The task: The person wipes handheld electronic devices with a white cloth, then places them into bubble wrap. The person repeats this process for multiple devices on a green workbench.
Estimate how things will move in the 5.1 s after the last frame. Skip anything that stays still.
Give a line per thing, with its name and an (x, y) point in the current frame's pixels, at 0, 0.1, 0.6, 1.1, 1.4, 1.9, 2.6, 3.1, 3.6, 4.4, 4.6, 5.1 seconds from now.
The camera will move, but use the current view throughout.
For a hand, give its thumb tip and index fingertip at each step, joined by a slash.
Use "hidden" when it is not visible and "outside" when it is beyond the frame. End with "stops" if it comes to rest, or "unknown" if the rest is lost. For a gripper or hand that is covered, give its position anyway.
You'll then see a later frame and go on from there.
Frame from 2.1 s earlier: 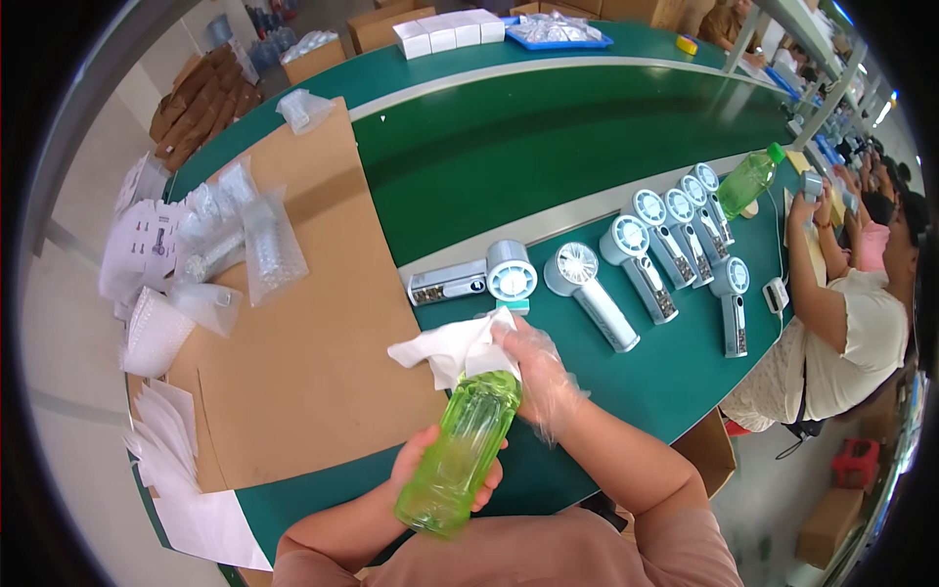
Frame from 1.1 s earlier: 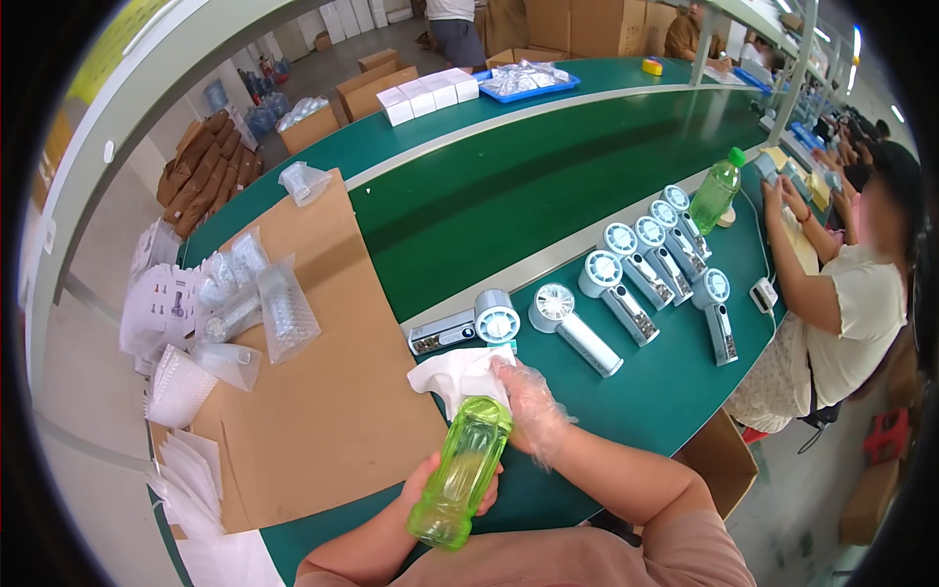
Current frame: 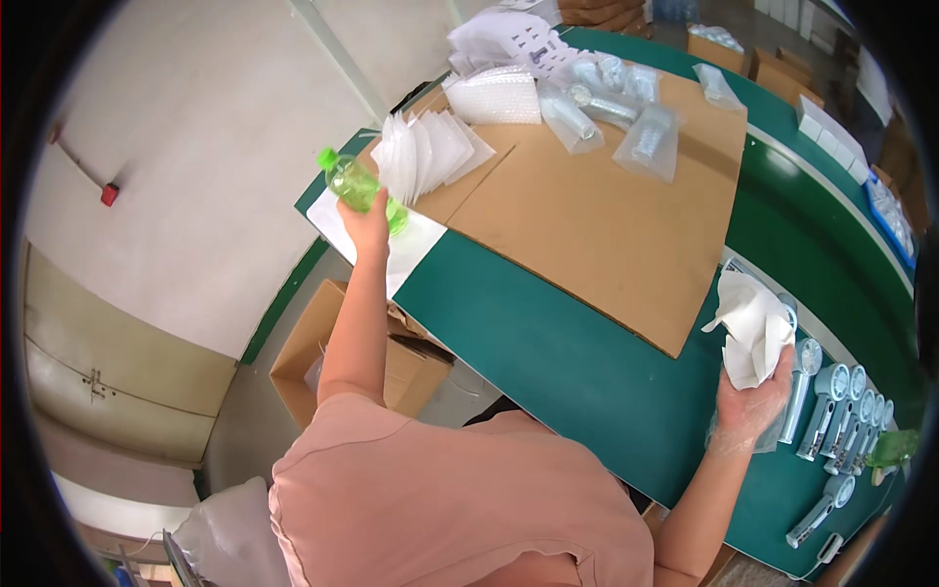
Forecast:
green plastic bottle: (359, 188) (356, 196) (357, 207) stops
white cloth: (753, 326) (753, 332) (780, 407) (773, 507) (773, 492) (773, 494) (763, 490) (767, 493) (796, 490) (793, 327) (772, 309) (761, 324)
light blue handheld fan: (822, 508) (822, 508) (822, 508) (822, 508) (822, 508) (822, 508) (822, 508) (839, 497) (796, 377) (744, 331) (762, 344) (789, 334)
left hand: (384, 190)/(356, 186) (377, 200)/(340, 197) (442, 167)/(443, 138) (320, 586)/outside outside (398, 579)/outside (789, 558)/(806, 545) (811, 527)/(816, 507) (765, 394)/(788, 353) (720, 356)/(738, 328) (712, 352)/(731, 332) (741, 364)/(740, 345)
right hand: (786, 344)/(774, 316) (789, 349)/(776, 318) (805, 450)/(809, 415) (781, 537)/(794, 512) (779, 521)/(792, 495) (782, 520)/(794, 492) (781, 514)/(794, 486) (785, 508)/(795, 477) (803, 521)/(817, 485) (796, 332)/(809, 313) (816, 339)/(798, 312) (790, 344)/(788, 325)

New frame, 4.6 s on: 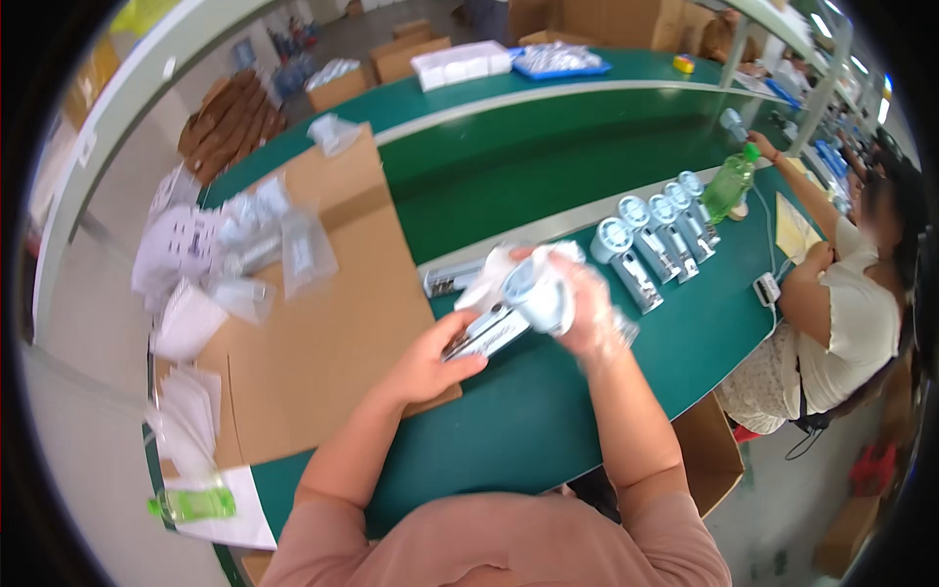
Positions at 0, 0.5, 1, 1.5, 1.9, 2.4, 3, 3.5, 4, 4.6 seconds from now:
white cloth: (494, 279) (503, 292) (500, 310) (495, 312) (488, 320) (462, 351) (443, 416) (452, 416) (445, 379) (462, 381)
light blue handheld fan: (514, 311) (526, 278) (527, 241) (528, 244) (515, 242) (454, 273) (381, 379) (376, 366) (410, 315) (412, 337)
bubble wrap pouch: hidden hidden hidden hidden (174, 314) (292, 345) (318, 362) (320, 342) (361, 240) (399, 318)
left hand: (484, 360)/(486, 326) (515, 341)/(503, 324) (354, 357)/(358, 343) (225, 292)/(202, 276) (198, 307)/(190, 313) (362, 355)/(346, 335) (364, 350)/(370, 350) (423, 376)/(426, 362) (409, 328)/(409, 319) (377, 321)/(382, 317)
right hand: (555, 252)/(520, 252) (538, 281)/(527, 264) (505, 304)/(511, 278) (507, 311)/(511, 275) (500, 315)/(504, 284) (470, 326)/(468, 304) (425, 387)/(429, 379) (426, 378)/(435, 385) (448, 338)/(431, 342) (448, 351)/(430, 358)

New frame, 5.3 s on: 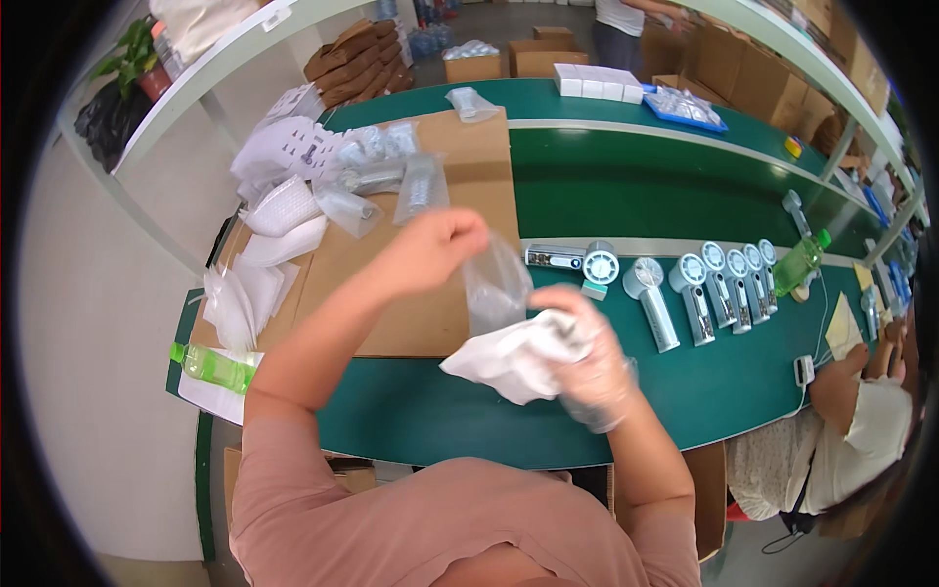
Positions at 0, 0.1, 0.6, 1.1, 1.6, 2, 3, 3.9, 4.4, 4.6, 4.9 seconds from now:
white cloth: (516, 354) (553, 331) (626, 282) (763, 338) (744, 382) (714, 357) (640, 329) (580, 349) (570, 347) stops
light blue handheld fan: (496, 291) (483, 243) (460, 171) stops
light blue handheld fan: (651, 301) (651, 301) (651, 301) (651, 301) (657, 304) (587, 310) (587, 285) (633, 291) (617, 292) (606, 290) (579, 291)
bubble wrap pouch: (496, 282) (483, 231) (460, 171) stops
bubble wrap pouch: hidden hidden hidden hidden hidden hidden hidden hidden (294, 218) (334, 235) (446, 278)
left hand: (484, 241)/(476, 251) (469, 172)/(466, 176) (446, 200)/(447, 187) (539, 338)/(542, 323) (655, 337)/(653, 319) (579, 377)/(581, 350) (579, 338)/(564, 304) (325, 217)/(318, 210) (294, 231)/(290, 230) (342, 239)/(341, 240) (490, 303)/(484, 305)
right hand: (529, 345)/(532, 304) (603, 290)/(575, 272) (682, 276)/(643, 249) (803, 366)/(793, 318) (783, 408)/(777, 358) (766, 379)/(750, 329) (660, 322)/(638, 299) (572, 336)/(589, 312) (567, 344)/(569, 322) (559, 344)/(566, 320) (561, 341)/(576, 318)

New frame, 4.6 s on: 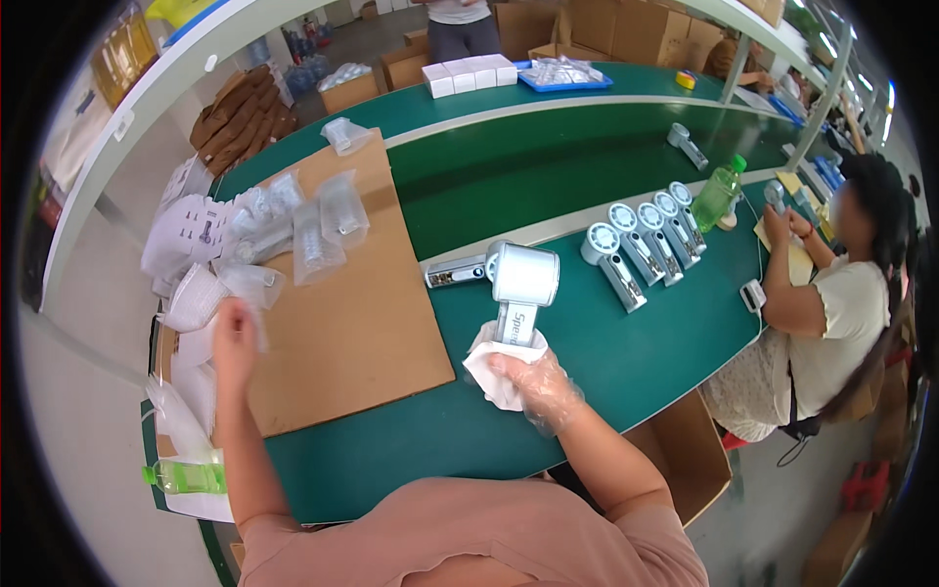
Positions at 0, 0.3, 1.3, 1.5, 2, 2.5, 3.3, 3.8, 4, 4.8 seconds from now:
white cloth: (499, 365) (499, 361) (442, 380) (448, 378) (433, 385) (430, 360) (468, 357) (448, 412) (455, 411) (577, 293)
light blue handheld fan: (519, 293) (492, 302) (408, 356) (418, 352) (414, 356) (426, 305) (463, 300) (420, 394) (399, 388) (359, 269)
bubble wrap pouch: (244, 316) (360, 325) (370, 302) (381, 299) (358, 324) (404, 205) (438, 276) (409, 381) (408, 403) (360, 268)
left hand: (252, 317)/(251, 318) (411, 336)/(406, 339) (375, 334)/(370, 337) (391, 331)/(390, 329) (391, 341)/(389, 340) (394, 328)/(398, 306) (457, 317)/(457, 312) (392, 353)/(398, 363) (379, 360)/(385, 374) (373, 302)/(362, 273)
right hand: (488, 362)/(488, 334) (491, 356)/(498, 327) (430, 371)/(435, 379) (439, 369)/(445, 377) (430, 374)/(432, 386) (440, 344)/(434, 343) (471, 325)/(447, 342) (450, 415)/(440, 398) (451, 417)/(443, 400) (569, 274)/(570, 262)

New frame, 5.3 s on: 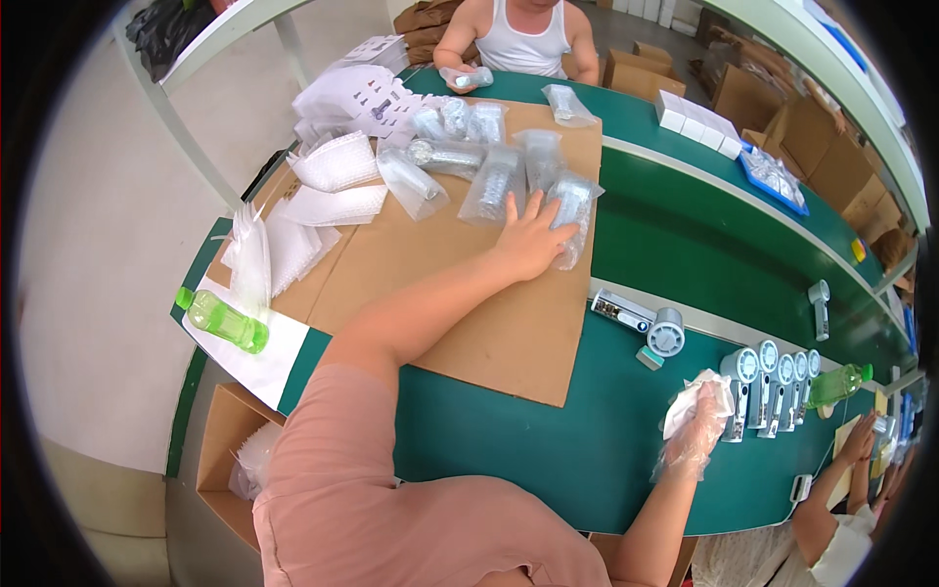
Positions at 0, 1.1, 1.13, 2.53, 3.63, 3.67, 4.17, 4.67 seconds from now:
white cloth: (694, 404) (704, 409) (687, 404) (638, 417) stops
light blue handheld fan: (569, 214) (550, 179) (553, 177) (543, 177) (563, 189) stops
bubble wrap pouch: (569, 214) (550, 179) (553, 177) (543, 177) (563, 189) stops
left hand: (556, 249)/(574, 228) (541, 203)/(554, 181) (535, 202)/(548, 180) (515, 193)/(528, 170) (585, 249)/(593, 251) (583, 246)/(590, 249) (571, 231)/(580, 244) (577, 238)/(585, 251)
right hand: (707, 384)/(708, 375) (742, 403)/(725, 387) (719, 398)/(698, 385) (779, 484)/(789, 476) (810, 463)/(826, 456) (815, 459)/(831, 454) (854, 434)/(857, 444) (816, 304)/(817, 303)

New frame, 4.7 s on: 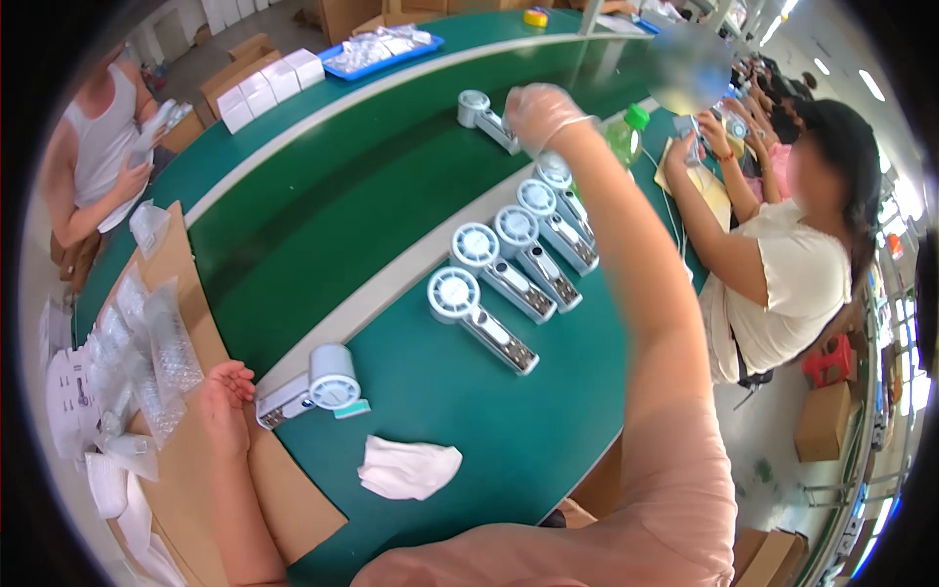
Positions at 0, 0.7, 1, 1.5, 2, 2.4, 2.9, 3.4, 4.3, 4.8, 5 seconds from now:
light blue handheld fan: (486, 119) (474, 94) (636, 231) (641, 280) (639, 294) stops
left hand: (212, 377)/(238, 364) (227, 374)/(250, 367) (230, 368)/(252, 363) (225, 362)/(249, 359) (221, 361)/(244, 356) (232, 362)/(253, 358) (225, 370)/(244, 366) (240, 366)/(258, 364) (252, 363)/(266, 361) (242, 363)/(258, 357) (235, 360)/(249, 355)
right hand: (514, 118)/(517, 115) (506, 122)/(499, 123) (650, 305)/(642, 294) (653, 327)/(644, 319) (416, 416)/(398, 414) (431, 407)/(409, 405) (610, 309)/(555, 263) (411, 424)/(419, 431) (413, 377)/(418, 391) (402, 382)/(418, 393) (398, 392)/(412, 399)

